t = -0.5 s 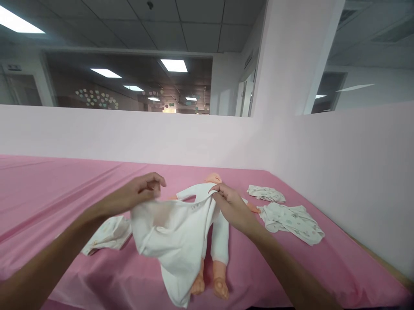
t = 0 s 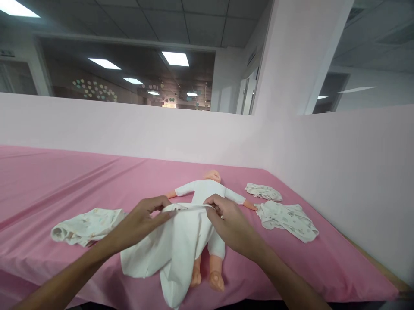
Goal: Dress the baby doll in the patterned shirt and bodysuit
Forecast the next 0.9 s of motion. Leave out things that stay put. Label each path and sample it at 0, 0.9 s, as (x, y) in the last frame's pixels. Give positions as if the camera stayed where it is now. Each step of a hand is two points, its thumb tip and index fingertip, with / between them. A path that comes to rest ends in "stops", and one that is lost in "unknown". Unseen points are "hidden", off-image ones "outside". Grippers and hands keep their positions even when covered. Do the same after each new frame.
white patterned baby shirt: (173, 241) (148, 251)
left hand: (174, 211)/(170, 218) (136, 187)/(127, 187)
right hand: (208, 209)/(205, 216) (201, 204)/(213, 207)

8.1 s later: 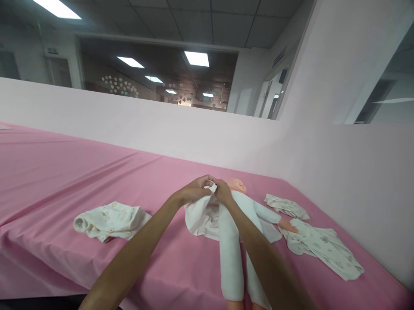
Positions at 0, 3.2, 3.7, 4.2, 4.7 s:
white patterned baby shirt: (207, 214) (240, 221) (241, 222) (240, 221) (242, 224)
baby doll with white cloth body: (237, 215) (239, 223) (240, 223) (235, 222) (233, 223)
left hand: (213, 194)/(218, 184) (267, 212)/(263, 203) stops
right hand: (214, 187)/(210, 184) (254, 215)/(256, 219) (253, 221)/(253, 222) (267, 204)/(263, 199) (257, 215)/(256, 207)

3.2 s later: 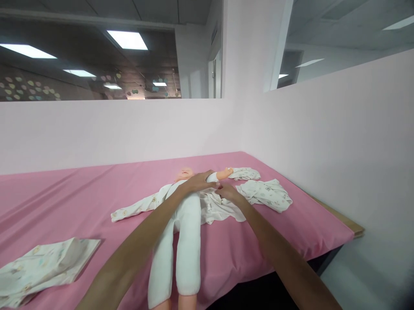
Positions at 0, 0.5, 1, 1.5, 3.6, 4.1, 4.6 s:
white patterned baby shirt: (204, 201) (204, 202) (204, 201) (205, 203) (211, 200) (199, 199) (181, 202)
baby doll with white cloth body: (185, 207) (185, 208) (182, 208) (180, 210) (181, 209) (184, 212) (183, 215)
left hand: (217, 185)/(216, 178) (218, 185)/(217, 179) (218, 185)/(217, 178) (216, 184)/(214, 180) (223, 188)/(219, 185) (214, 192)/(211, 193) (166, 200)/(163, 201)
right hand: (215, 191)/(217, 194) (214, 196)/(214, 197) (223, 177)/(220, 174) (215, 191)/(214, 184) (223, 175)/(225, 179) (209, 208)/(208, 196) (196, 194)/(196, 193)

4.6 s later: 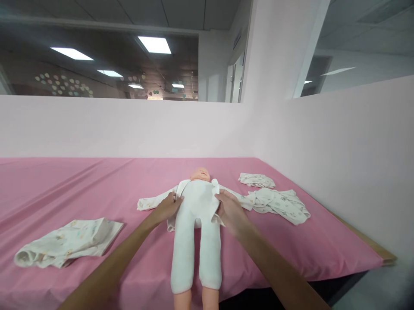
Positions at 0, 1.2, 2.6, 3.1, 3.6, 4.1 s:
left hand: (183, 196)/(179, 197) (194, 183)/(190, 187) (196, 180)/(196, 180) (195, 182)/(196, 181) stops
right hand: (215, 194)/(213, 193) (207, 182)/(206, 181) (209, 175)/(206, 179) (203, 177)/(200, 180) (200, 179)/(196, 181) (199, 179)/(194, 183)

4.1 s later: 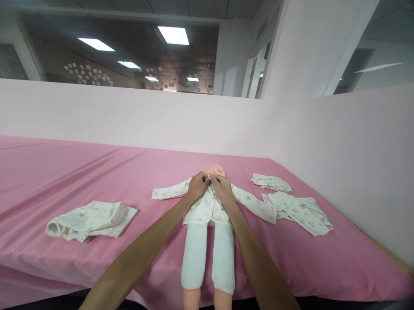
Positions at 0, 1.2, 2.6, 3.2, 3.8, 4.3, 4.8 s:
left hand: (210, 178)/(208, 180) (209, 176)/(209, 179) (200, 186)/(200, 190) (207, 185)/(207, 190) (205, 187)/(206, 192) (206, 190)/(204, 193) (209, 185)/(203, 191)
right hand: (213, 175)/(208, 179) (214, 175)/(210, 180) (222, 182)/(218, 184) (219, 185)/(214, 185) (215, 188)/(211, 185) (213, 189)/(206, 188) (212, 191)/(206, 186)

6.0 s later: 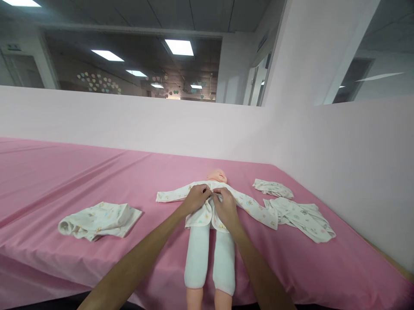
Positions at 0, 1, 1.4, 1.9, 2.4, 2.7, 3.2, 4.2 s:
left hand: (210, 191)/(207, 196) (212, 189)/(207, 194) (215, 197)/(210, 199) (203, 206)/(201, 211) (212, 206)/(210, 211) (211, 204)/(211, 209) (213, 205)/(210, 211) (210, 207)/(211, 212)
right hand: (216, 193)/(213, 191) (215, 194)/(214, 195) (221, 192)/(219, 193) (224, 212)/(220, 212) (221, 202)/(217, 202) (220, 202)/(217, 201) (219, 203)/(217, 204) (217, 205)/(213, 206)

